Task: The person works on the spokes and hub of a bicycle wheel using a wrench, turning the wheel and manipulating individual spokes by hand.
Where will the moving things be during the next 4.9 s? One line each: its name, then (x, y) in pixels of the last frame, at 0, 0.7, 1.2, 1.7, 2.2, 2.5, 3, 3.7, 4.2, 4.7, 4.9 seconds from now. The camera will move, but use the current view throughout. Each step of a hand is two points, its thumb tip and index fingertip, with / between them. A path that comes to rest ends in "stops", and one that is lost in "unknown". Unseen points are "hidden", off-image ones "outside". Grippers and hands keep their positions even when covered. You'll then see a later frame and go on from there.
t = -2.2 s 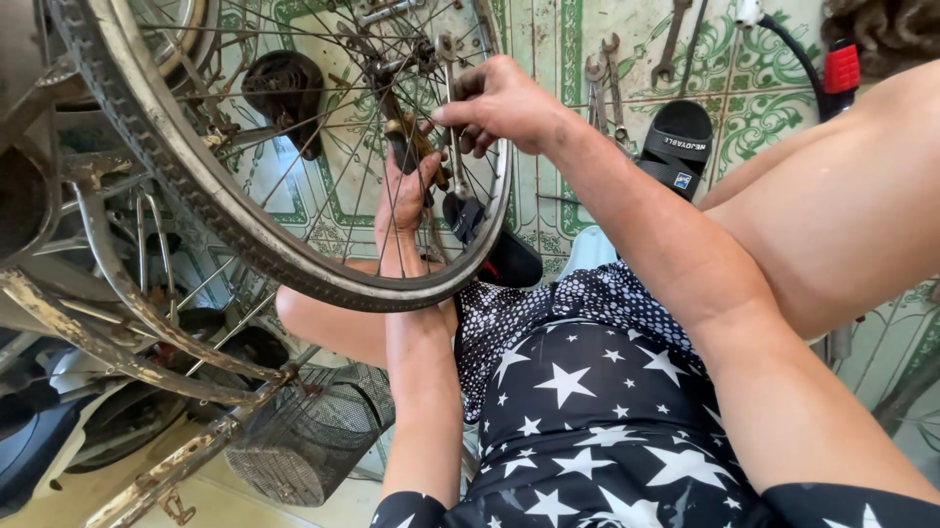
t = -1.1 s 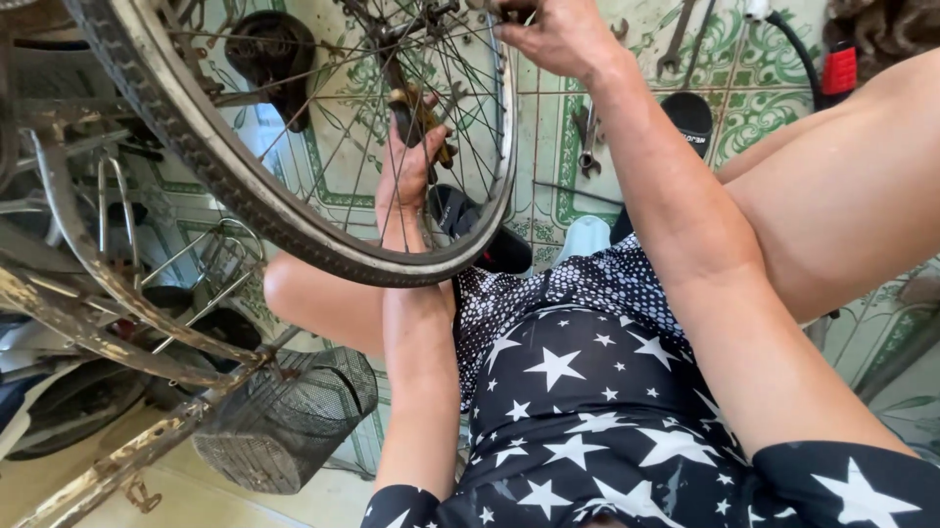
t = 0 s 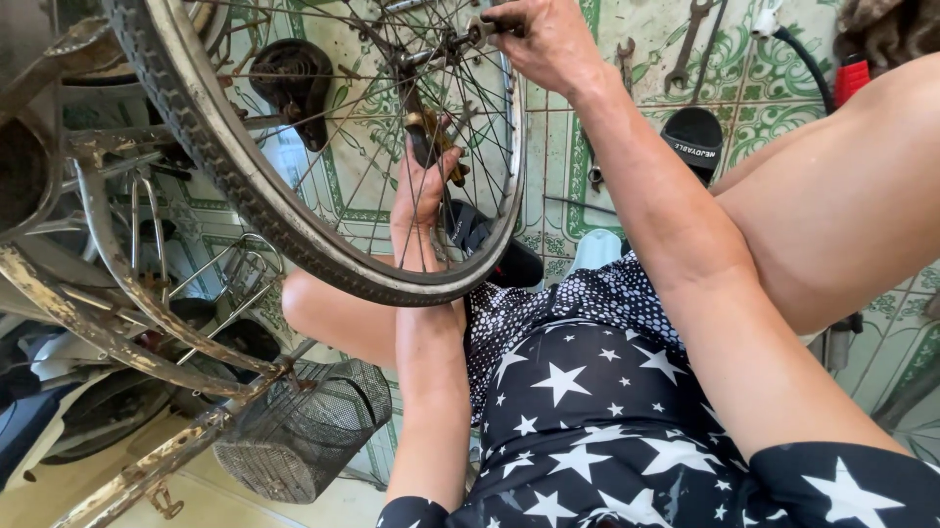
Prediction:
steel combination wrench: (504, 26) (494, 100) (485, 119) (520, 29) (514, 50) (508, 48) (495, 112) (538, 68) (520, 32) (509, 45) (508, 48)
right hand: (488, 35)/(481, 20) (478, 93)/(482, 83) (471, 121)/(475, 115) (507, 46)/(506, 19) (501, 65)/(496, 38) (500, 69)/(497, 44) (482, 102)/(488, 102) (531, 88)/(525, 73) (509, 42)/(499, 21) (500, 64)/(493, 43) (499, 66)/(494, 43)

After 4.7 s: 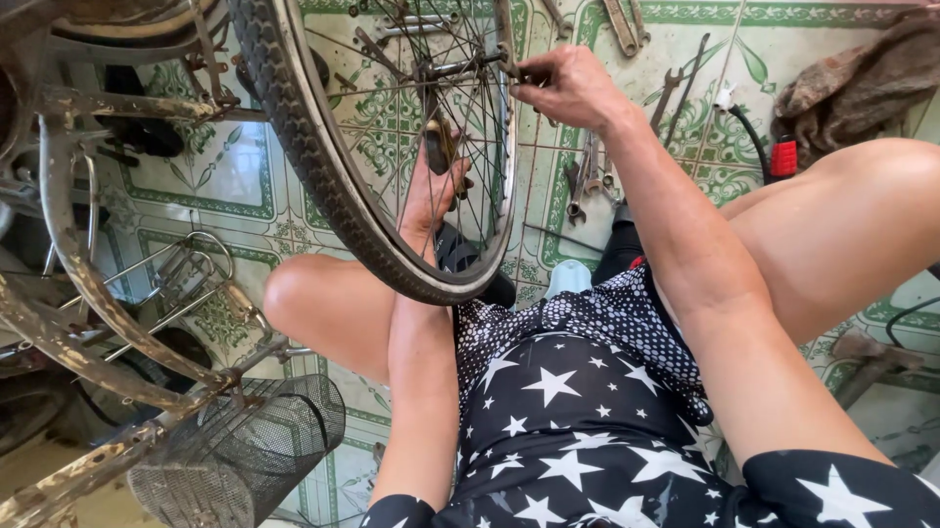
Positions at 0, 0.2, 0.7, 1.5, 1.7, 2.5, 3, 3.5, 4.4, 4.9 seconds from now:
steel combination wrench: (529, 79) (528, 81) (510, 125) (546, 87) (542, 67) (534, 64) (534, 70) (522, 120) (547, 79) (532, 63)
right hand: (519, 94)/(514, 75) (519, 94)/(515, 75) (501, 106)/(506, 110) (537, 101)/(537, 85) (534, 78)/(530, 58) (519, 67)/(513, 50) (518, 73)/(514, 55) (511, 112)/(510, 108) (536, 96)/(530, 85) (522, 68)/(516, 54)

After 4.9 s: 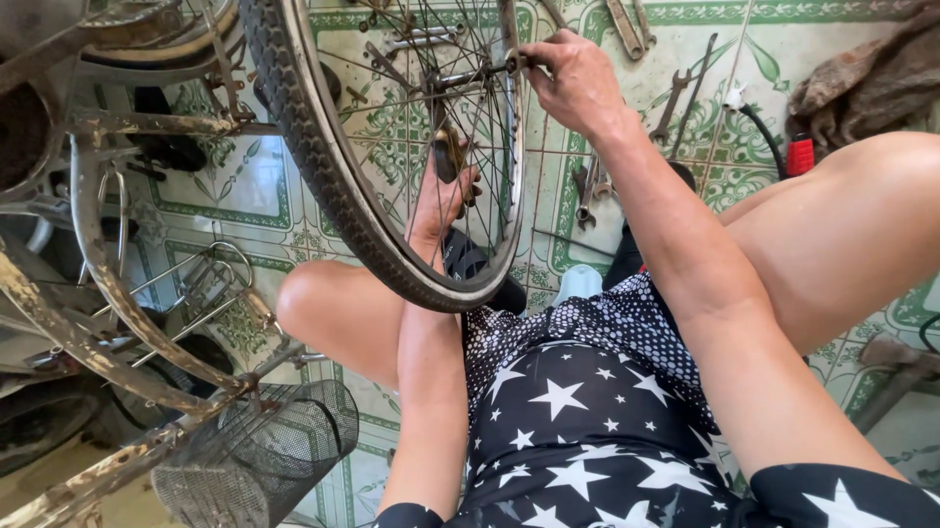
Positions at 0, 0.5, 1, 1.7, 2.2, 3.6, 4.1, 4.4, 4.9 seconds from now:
steel combination wrench: (536, 63) (535, 64) (537, 67) (513, 129) (509, 143) (536, 85) (514, 131) (506, 132) (548, 70)
right hand: (526, 69)/(519, 55) (524, 69)/(518, 54) (525, 69)/(519, 56) (507, 116)/(508, 119) (500, 128)/(504, 131) (531, 94)/(524, 79) (504, 110)/(511, 117) (501, 115)/(503, 121) (546, 78)/(538, 65)

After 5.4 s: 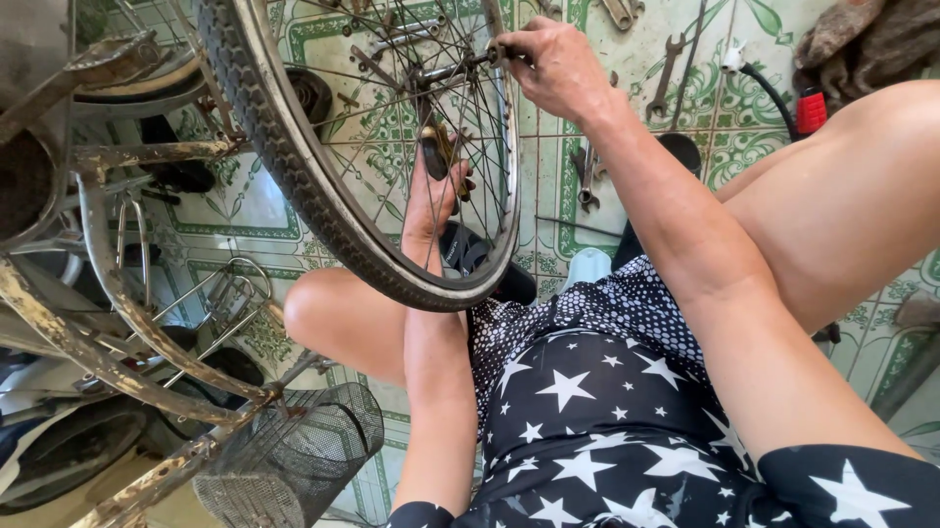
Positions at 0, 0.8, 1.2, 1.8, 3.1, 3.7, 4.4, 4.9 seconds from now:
steel combination wrench: (515, 53) (501, 110) (483, 120) (528, 66) (522, 60) (495, 122) (526, 89) (518, 56)
right hand: (506, 57)/(497, 45) (491, 106)/(494, 106) (476, 93)/(484, 105) (517, 79)/(513, 63) (510, 71)/(504, 62) (484, 100)/(491, 109) (518, 105)/(509, 92) (510, 64)/(498, 47)

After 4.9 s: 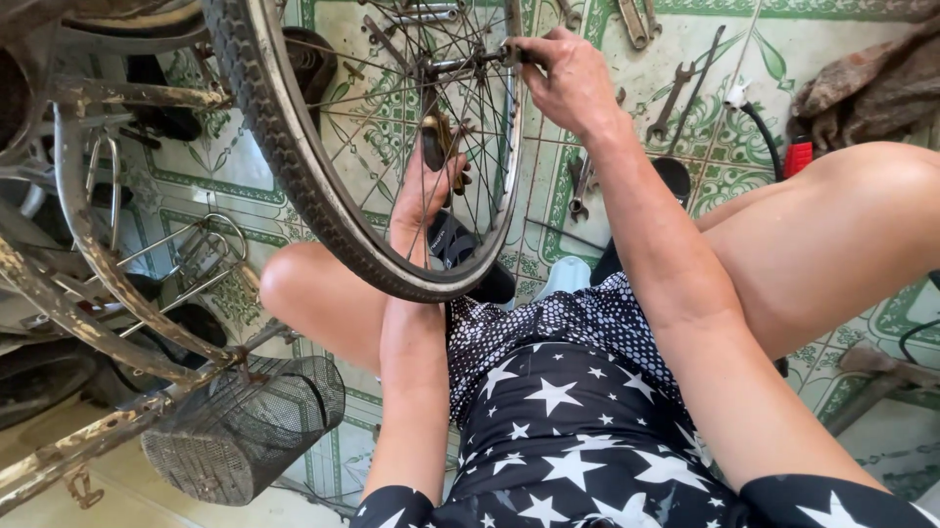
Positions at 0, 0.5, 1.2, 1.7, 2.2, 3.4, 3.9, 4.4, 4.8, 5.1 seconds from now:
steel combination wrench: (529, 57) (525, 59) (517, 100) (491, 108) (540, 67) (504, 123) (487, 133) (564, 61) (551, 76) (543, 75)
spoked bicycle wheel with black tire: (452, 66) (447, 65) (450, 63) (452, 59) (452, 55) (447, 61) (448, 60) (463, 85) (465, 74) (465, 77)
locking pliers: (435, 135) (432, 136) (432, 132) (436, 127) (435, 128) (434, 134) (433, 133) (450, 152) stops
left hand: (464, 157)/(452, 126) (460, 159)/(442, 120) (461, 154)/(450, 132) (464, 152)/(455, 125) (459, 149)/(451, 120) (456, 153)/(437, 124) (457, 152)/(429, 113) (471, 170)/(457, 145) stops
right hand: (520, 65)/(510, 46) (516, 68)/(509, 46) (508, 92)/(509, 73) (488, 82)/(496, 99) (525, 79)/(522, 60) (494, 99)/(498, 93) (479, 111)/(486, 115) (554, 81)/(551, 65) (545, 90)/(537, 69) (538, 84)/(526, 66)

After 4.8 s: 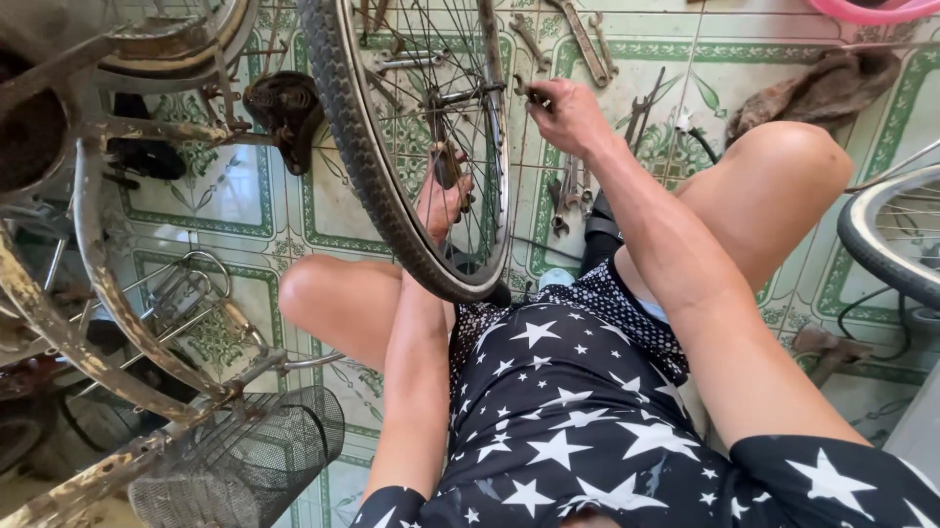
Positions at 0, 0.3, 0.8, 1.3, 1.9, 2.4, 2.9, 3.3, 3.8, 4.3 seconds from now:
steel combination wrench: (536, 95) (529, 94) (531, 93) (528, 95) (511, 146) (539, 116) (529, 87) (530, 86) (525, 99) (509, 147)
left hand: (464, 178)/(454, 155) (462, 180)/(456, 158) (435, 155)/(464, 173) (436, 164)/(451, 152) (465, 176)/(449, 146) (442, 169)/(445, 145) (446, 170)/(446, 145) (465, 179)/(451, 149) (451, 174)/(446, 144) (473, 179)/(461, 153)
right hand: (531, 108)/(523, 91) (526, 101)/(514, 87) (522, 94)/(511, 83) (521, 99)/(515, 95) (508, 131)/(508, 134) (537, 128)/(532, 121) (528, 87)/(519, 75) (525, 83)/(517, 70) (522, 108)/(517, 99) (509, 127)/(511, 132)

